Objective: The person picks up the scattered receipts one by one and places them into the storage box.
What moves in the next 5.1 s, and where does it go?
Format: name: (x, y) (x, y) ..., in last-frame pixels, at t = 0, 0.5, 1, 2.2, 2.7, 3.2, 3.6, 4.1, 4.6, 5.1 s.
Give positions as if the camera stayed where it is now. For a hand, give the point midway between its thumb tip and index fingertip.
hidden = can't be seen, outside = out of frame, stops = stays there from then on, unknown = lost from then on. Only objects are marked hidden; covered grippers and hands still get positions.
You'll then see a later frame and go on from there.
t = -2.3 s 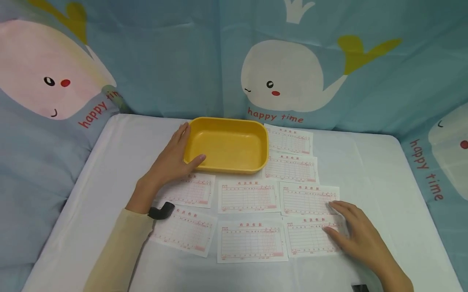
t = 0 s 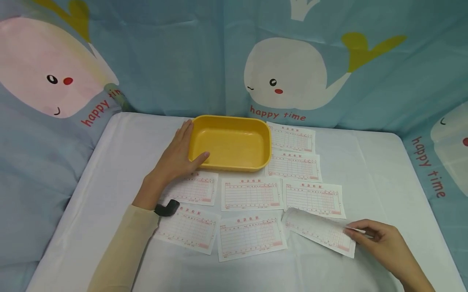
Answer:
white receipt with red print: (320, 232) (316, 210) (307, 178) (265, 145) (254, 136) (238, 138) (234, 140) (225, 152) stops
right hand: (344, 232) (343, 213) (332, 188) (288, 145) (273, 134) (255, 132) (248, 131) (252, 122) (275, 142) (302, 163)

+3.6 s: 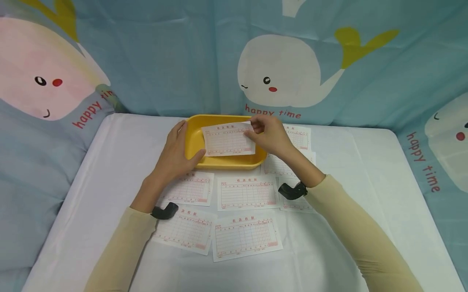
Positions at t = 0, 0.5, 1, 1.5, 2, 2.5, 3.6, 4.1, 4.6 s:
white receipt with red print: (229, 140) (218, 152) stops
white receipt with red print: (298, 201) (298, 201) (298, 201) (298, 201) (298, 201) (298, 201) (310, 197) (311, 196) (307, 197)
right hand: (243, 130) (246, 121) (270, 140) (298, 161) (309, 176) (314, 187) (326, 194) (327, 196) (325, 201)

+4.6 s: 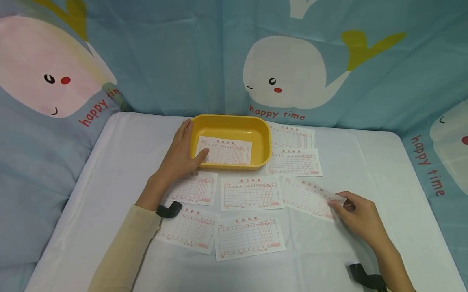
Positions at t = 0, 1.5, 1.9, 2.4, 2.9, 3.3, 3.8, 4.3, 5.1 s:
white receipt with red print: (312, 198) (306, 162) (288, 149) (258, 139) (239, 141) (235, 149) (232, 152) stops
right hand: (329, 202) (329, 171) (309, 157) (277, 137) (255, 137) (249, 131) (260, 130) (267, 150) (270, 179)

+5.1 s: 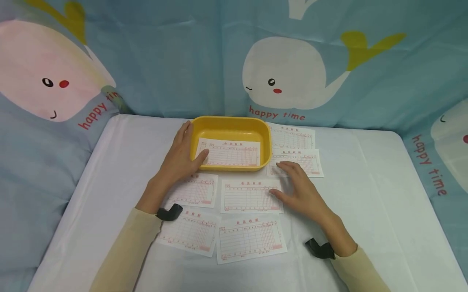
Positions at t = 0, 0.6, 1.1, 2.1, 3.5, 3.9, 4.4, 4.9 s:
white receipt with red print: (252, 196) (252, 196) (252, 197) (251, 198) (250, 148) (239, 141) (232, 139) (230, 138)
right hand: (270, 180) (266, 193) (267, 195) (273, 194) (272, 147) (260, 136) (248, 131) (243, 119)

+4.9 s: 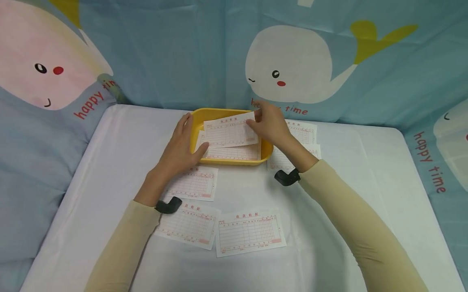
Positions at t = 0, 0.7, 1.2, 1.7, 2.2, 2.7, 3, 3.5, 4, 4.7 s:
white receipt with red print: (230, 131) (228, 144) stops
white receipt with red print: (251, 233) (251, 233) (251, 233) (251, 233) (251, 233) (251, 233) (251, 234) (249, 239) (252, 234) (263, 199)
right hand: (245, 111) (246, 127) (249, 160) (256, 190) (263, 218) (269, 224) (270, 225) (267, 232) (273, 234) (286, 205)

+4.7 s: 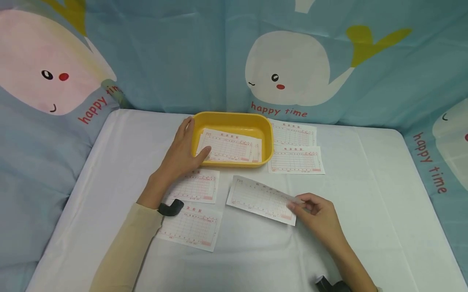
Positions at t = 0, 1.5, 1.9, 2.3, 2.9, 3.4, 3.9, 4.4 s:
white receipt with red print: (264, 200) (242, 146) (234, 145) (232, 151) stops
right hand: (287, 206) (261, 140) (249, 136) (244, 131) (235, 154) (214, 194) (203, 215) (204, 223)

